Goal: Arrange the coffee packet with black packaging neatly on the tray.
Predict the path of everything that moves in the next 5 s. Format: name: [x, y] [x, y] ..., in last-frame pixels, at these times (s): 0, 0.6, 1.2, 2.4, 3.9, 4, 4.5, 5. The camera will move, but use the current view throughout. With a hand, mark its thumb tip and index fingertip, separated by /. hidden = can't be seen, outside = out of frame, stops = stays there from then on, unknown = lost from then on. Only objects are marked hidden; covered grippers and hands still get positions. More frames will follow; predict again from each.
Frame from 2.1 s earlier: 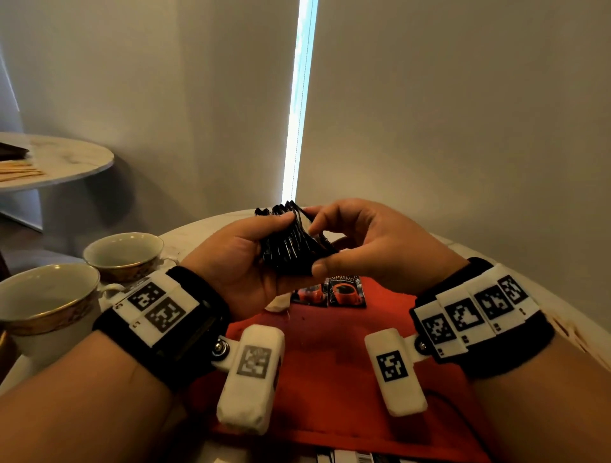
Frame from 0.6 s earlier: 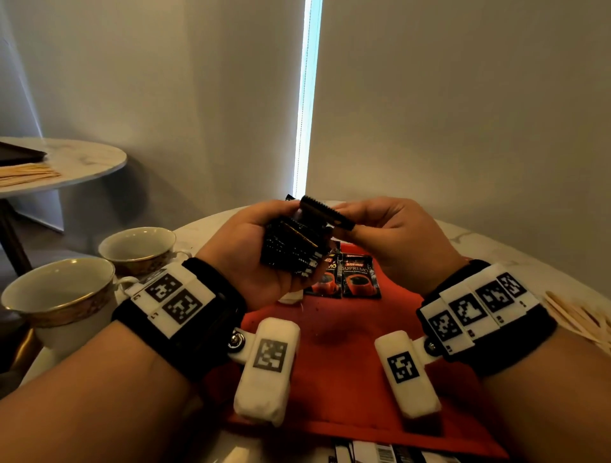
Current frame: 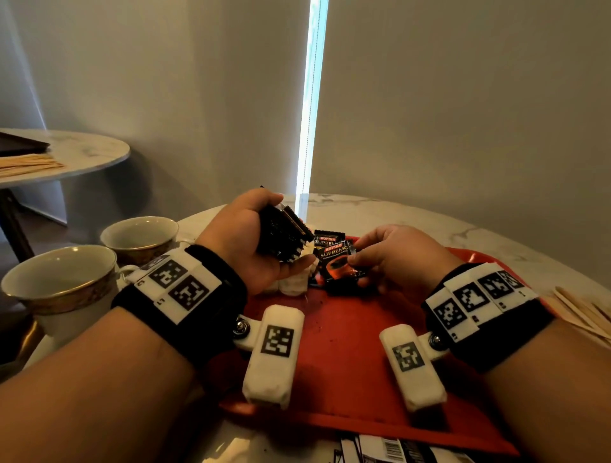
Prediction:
stack of black coffee packets: [284, 233] [291, 247] [295, 252] [301, 235] [295, 233] [296, 233] [282, 230] [284, 230]
black coffee packet: [339, 263] [335, 273] [331, 274] stops
black coffee packet: hidden hidden hidden hidden [337, 251] [349, 235] [375, 277] [370, 282]
left hand: [288, 202]/[296, 213] [297, 214]/[307, 229] [301, 220]/[311, 234] [303, 205]/[320, 213] [325, 232]/[320, 216] [329, 218]/[319, 217] [292, 208]/[303, 213] [295, 207]/[305, 212]
right hand: [352, 262]/[355, 250] [350, 275]/[348, 265] [346, 269]/[342, 266] [342, 243]/[323, 202] [335, 228]/[339, 224] [352, 214]/[354, 209] [384, 256]/[376, 258] [379, 260]/[379, 258]

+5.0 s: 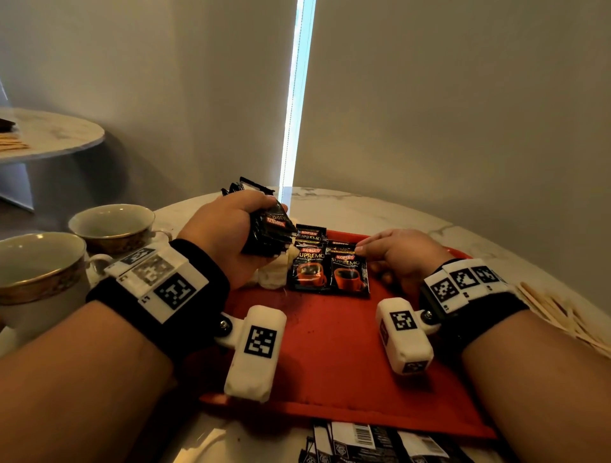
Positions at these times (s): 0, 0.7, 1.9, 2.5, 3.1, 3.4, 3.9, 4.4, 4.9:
stack of black coffee packets: [264, 222] [266, 226] [274, 228] [278, 229] [269, 238] [266, 242] [275, 255] [273, 254] [271, 251]
black coffee packet: hidden hidden hidden [280, 208] [316, 200] [322, 243] [312, 270] [309, 272] [308, 275]
left hand: [276, 199]/[287, 204] [276, 205]/[291, 211] [287, 196]/[301, 210] [290, 193]/[309, 211] [279, 186]/[285, 211] [280, 197]/[281, 213] [289, 211]/[292, 227] [286, 210]/[287, 225] [284, 208]/[286, 224]
right hand: [359, 255]/[359, 253] [353, 237]/[360, 250] [338, 229]/[334, 221] [309, 251]/[295, 209] [341, 193]/[336, 188] [338, 228]/[339, 223] [329, 254]/[326, 246] [325, 251]/[326, 246] [326, 240]/[328, 244]

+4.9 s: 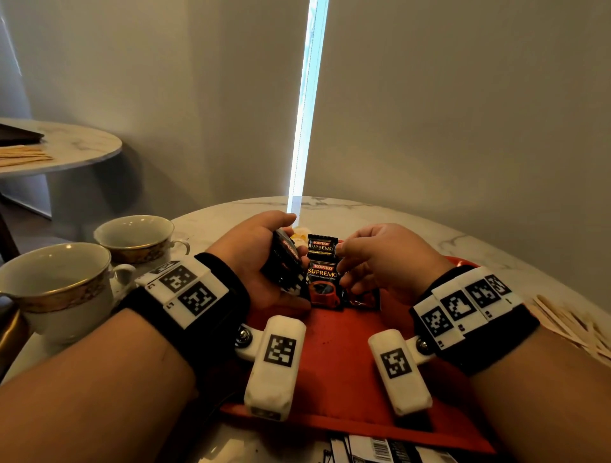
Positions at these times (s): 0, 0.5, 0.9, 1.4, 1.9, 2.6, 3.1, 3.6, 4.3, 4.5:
stack of black coffee packets: [284, 262] [283, 260] [287, 247] [297, 236] [291, 252] [290, 243] [286, 249] stops
black coffee packet: hidden hidden hidden [313, 217] [349, 201] [329, 259] [373, 258] [365, 291] stops
left hand: [298, 220]/[300, 235] [299, 215]/[301, 233] [288, 214]/[306, 213] [295, 208]/[307, 198] [300, 211]/[313, 219] [314, 227]/[323, 206] [300, 215]/[307, 221] [301, 215]/[311, 227] [298, 211]/[302, 221] [288, 223]/[308, 216]
right hand: [339, 251]/[341, 255] [334, 255]/[334, 264] [365, 202]/[360, 213] [341, 245]/[324, 208] [374, 182]/[373, 181] [338, 232]/[337, 226] [382, 241]/[381, 235] [374, 268]/[372, 263] [367, 261]/[368, 261] [369, 250]/[370, 249]

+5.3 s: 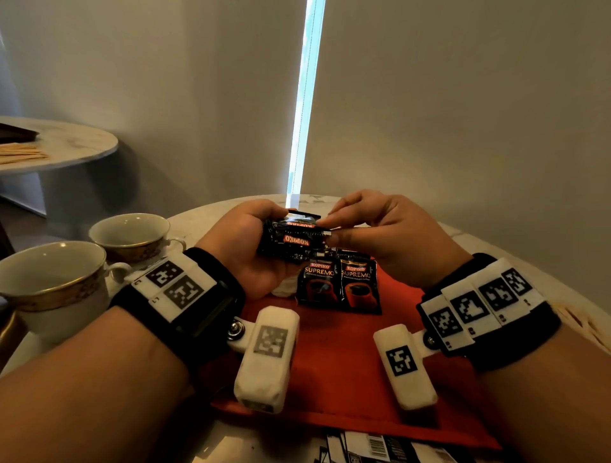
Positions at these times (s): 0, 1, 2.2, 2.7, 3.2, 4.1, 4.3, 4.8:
stack of black coffee packets: [290, 240] [281, 246] [284, 276] [283, 276] [284, 276] [276, 256] [284, 240] [291, 235]
black coffee packet: [304, 222] [314, 261] [320, 291] stops
left hand: [291, 211]/[309, 217] [311, 228]/[319, 211] [309, 247]/[307, 256] [307, 247]/[309, 255] [308, 247]/[308, 257] [304, 217]/[299, 231] [288, 210]/[304, 210] [290, 203]/[309, 208]
right hand: [326, 240]/[321, 224] [326, 228]/[336, 232] [331, 260]/[326, 255] [336, 244]/[342, 249] [331, 245]/[340, 270] [340, 223]/[347, 243] [334, 222]/[340, 220] [334, 239]/[321, 218]

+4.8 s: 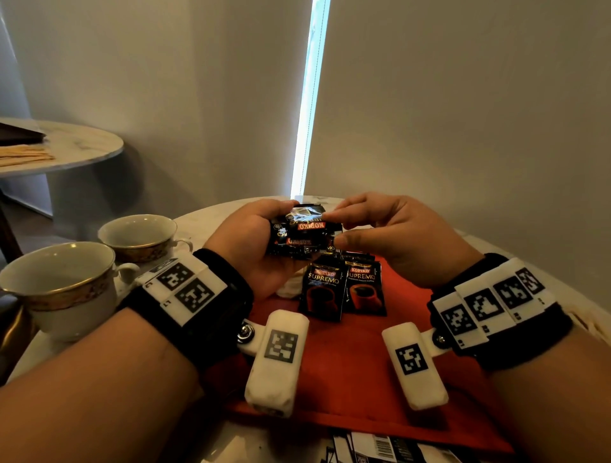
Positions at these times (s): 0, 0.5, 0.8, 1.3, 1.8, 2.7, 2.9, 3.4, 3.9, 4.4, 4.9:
stack of black coffee packets: [297, 237] [290, 240] [286, 238] [287, 241] [291, 261] [295, 275] [294, 274] [295, 254] [300, 238] [297, 247] [294, 246]
black coffee packet: [310, 221] [332, 243] [315, 252] [358, 241] [373, 291] [367, 297] stops
black coffee packet: hidden hidden hidden hidden hidden hidden hidden hidden [318, 228] [324, 212] [356, 245]
left hand: [296, 205]/[315, 210] [320, 209]/[332, 218] [325, 219]/[322, 224] [303, 200]/[312, 220] [301, 234]/[318, 247] [310, 249]/[321, 264] [309, 244]/[321, 263] [299, 228]/[321, 237] [304, 217]/[315, 219] [304, 210]/[318, 223] [330, 220]/[326, 219]
right hand: [340, 241]/[327, 221] [342, 207]/[346, 221] [335, 232]/[333, 231] [369, 223]/[371, 215] [380, 265]/[376, 265] [373, 268]/[369, 265] [372, 262]/[369, 261] [358, 242]/[358, 239] [347, 260]/[327, 225] [356, 204]/[344, 204] [352, 208]/[349, 209]

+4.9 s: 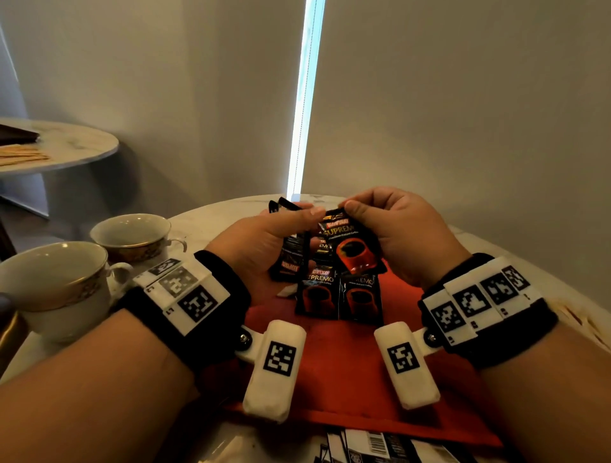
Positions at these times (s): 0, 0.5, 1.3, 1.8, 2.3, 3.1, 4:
stack of black coffee packets: [288, 244] [281, 246] [266, 251] [280, 272] [280, 275] [277, 273] [286, 238]
black coffee packet: [349, 243] [317, 262] [320, 287] [321, 300] stops
left hand: [324, 219]/[321, 217] [318, 226]/[314, 213] [284, 222]/[287, 218] [302, 257]/[317, 249] [301, 259]/[316, 253] [300, 256]/[315, 251] [290, 209]/[305, 214]
right hand: [346, 207]/[344, 208] [327, 246]/[335, 241] [333, 257]/[328, 252] [325, 267]/[320, 262] [328, 270]/[322, 265] [346, 253]/[338, 248] [331, 236]/[331, 224]

